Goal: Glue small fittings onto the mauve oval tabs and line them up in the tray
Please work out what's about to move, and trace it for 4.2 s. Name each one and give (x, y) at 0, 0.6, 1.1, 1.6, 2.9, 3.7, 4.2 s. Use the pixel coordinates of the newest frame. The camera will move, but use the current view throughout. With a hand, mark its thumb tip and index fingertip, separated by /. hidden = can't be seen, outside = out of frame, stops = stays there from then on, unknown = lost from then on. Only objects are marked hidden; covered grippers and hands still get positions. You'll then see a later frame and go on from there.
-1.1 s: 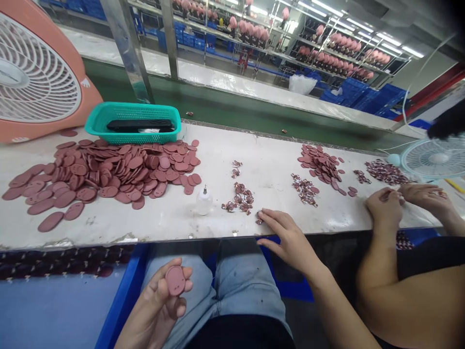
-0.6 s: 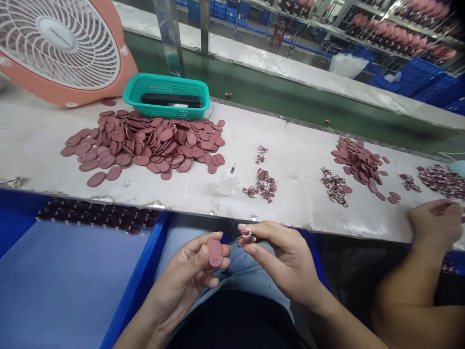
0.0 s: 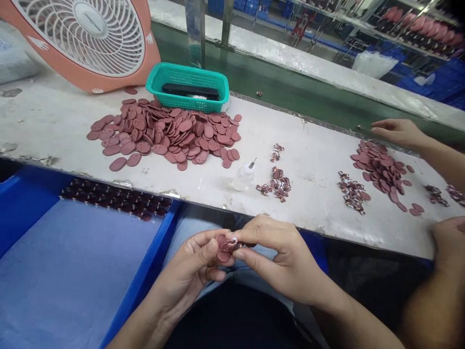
mauve oval tab: (223, 248) (223, 249) (219, 246) (217, 245) (212, 244) (203, 233) (157, 232)
small metal clasp fitting: (234, 244) (229, 249) (224, 246) (222, 249) (216, 241) (205, 237) (145, 241)
left hand: (221, 237)/(229, 237) (223, 241)/(227, 236) (219, 240)/(224, 234) (216, 241)/(219, 234) (210, 239)/(217, 229) (190, 230)/(211, 224) (155, 240)/(153, 242)
right hand: (237, 253)/(223, 241) (237, 252)/(225, 256) (232, 249)/(222, 251) (228, 253)/(217, 254) (236, 243)/(225, 220) (212, 243)/(202, 235) (160, 250)/(148, 244)

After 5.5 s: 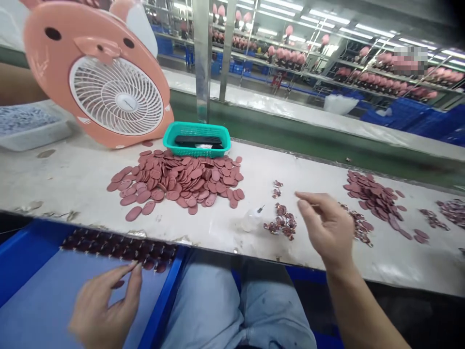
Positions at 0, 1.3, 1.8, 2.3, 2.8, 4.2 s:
translucent needle-tip glue bottle: (251, 220) (256, 281) (260, 295) (256, 304) (313, 292) (292, 306)
mauve oval tab: hidden hidden (245, 340) (243, 346) (217, 282) (218, 290)
left hand: (139, 265)/(132, 262) (234, 316)/(244, 316) (249, 320)/(263, 341) (240, 337)/(250, 347) (213, 280)/(214, 262) (218, 291)/(218, 271)
right hand: (302, 203)/(297, 197) (239, 330)/(242, 289) (241, 328)/(244, 294) (239, 333)/(243, 305) (316, 315)/(297, 267) (289, 326)/(277, 281)

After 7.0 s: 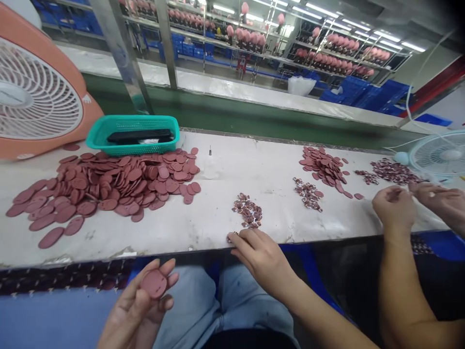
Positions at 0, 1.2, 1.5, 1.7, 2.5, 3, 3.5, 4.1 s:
mauve oval tab: hidden (175, 315) (176, 316) (176, 316) (183, 299) (175, 308) (146, 326) (131, 325)
small metal clasp fitting: (230, 238) (180, 312) (177, 321) (176, 323) (182, 308) (174, 317) (143, 331) (133, 325)
right hand: (234, 250)/(228, 238) (188, 315)/(178, 313) (187, 318)/(175, 322) (186, 321)/(174, 325) (181, 315)/(174, 322) (174, 323)/(163, 333) (146, 344)/(124, 332) (137, 331)/(122, 326)

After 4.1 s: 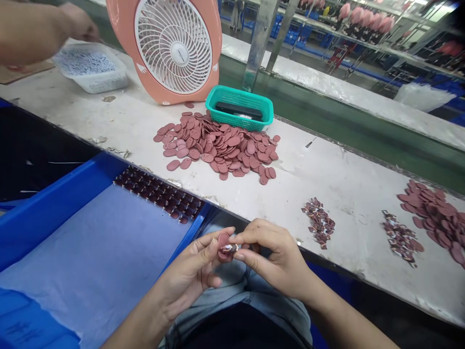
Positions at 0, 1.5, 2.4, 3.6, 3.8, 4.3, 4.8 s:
mauve oval tab: (225, 247) (226, 244) (228, 243) (182, 225) (178, 223) (187, 225) hidden
small metal clasp fitting: (230, 248) (231, 246) (233, 245) (178, 222) (174, 220) hidden hidden
small metal clasp fitting: hidden hidden (297, 118) (297, 118) (299, 126) (307, 155) (315, 180)
right hand: (236, 254)/(229, 244) (236, 252)/(229, 247) (239, 250)/(232, 245) (319, 117)/(323, 119) (312, 124)/(311, 129) (311, 132)/(316, 130) (315, 171)/(315, 165)

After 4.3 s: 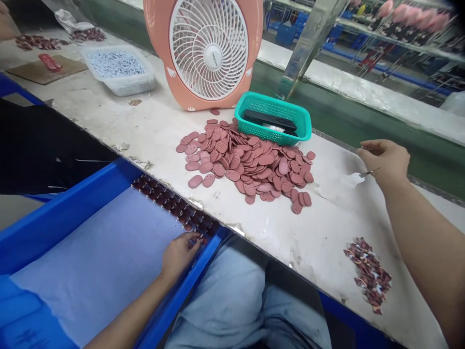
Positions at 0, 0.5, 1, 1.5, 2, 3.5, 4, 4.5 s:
translucent needle-tip glue bottle: (343, 185) (343, 185) (342, 184) (378, 233) (402, 280) (348, 315) outside hidden
small metal clasp fitting: (360, 183) (364, 214) stops
mauve oval tab: hidden hidden hidden hidden hidden hidden (238, 295) outside
left hand: (202, 238)/(200, 238) (200, 229)/(197, 226) (322, 205)/(318, 182) (298, 211)/(292, 185) (310, 234)/(305, 215) unknown
right hand: (356, 149)/(362, 147) (368, 204)/(364, 194) (331, 185)/(332, 182) (366, 235)/(355, 223) (383, 281)/(370, 255) (328, 310)/(317, 285) outside/(376, 317) unknown

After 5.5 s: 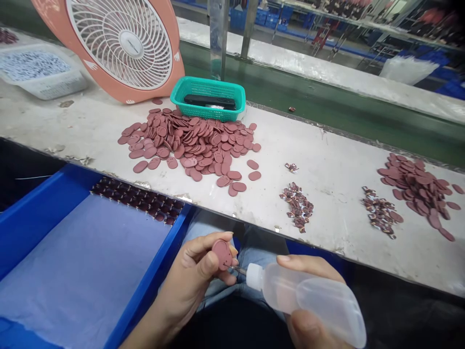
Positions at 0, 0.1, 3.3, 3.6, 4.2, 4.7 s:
translucent needle-tip glue bottle: (309, 300) (312, 302) (271, 145) stops
mauve oval tab: (222, 254) (221, 255) (220, 250) (226, 249) (232, 261) (233, 260)
small metal clasp fitting: hidden hidden (289, 227) (292, 235) (243, 256) (240, 265)
left hand: (214, 255)/(227, 239) (214, 254)/(226, 238) (223, 248)/(220, 233) (228, 240)/(228, 232) (231, 251)/(240, 253) (234, 252)/(241, 249)
right hand: (297, 327)/(283, 262) (305, 337)/(288, 264) (296, 234)/(288, 224) (300, 242)/(289, 232) (246, 265)/(239, 252) (248, 268)/(232, 260)

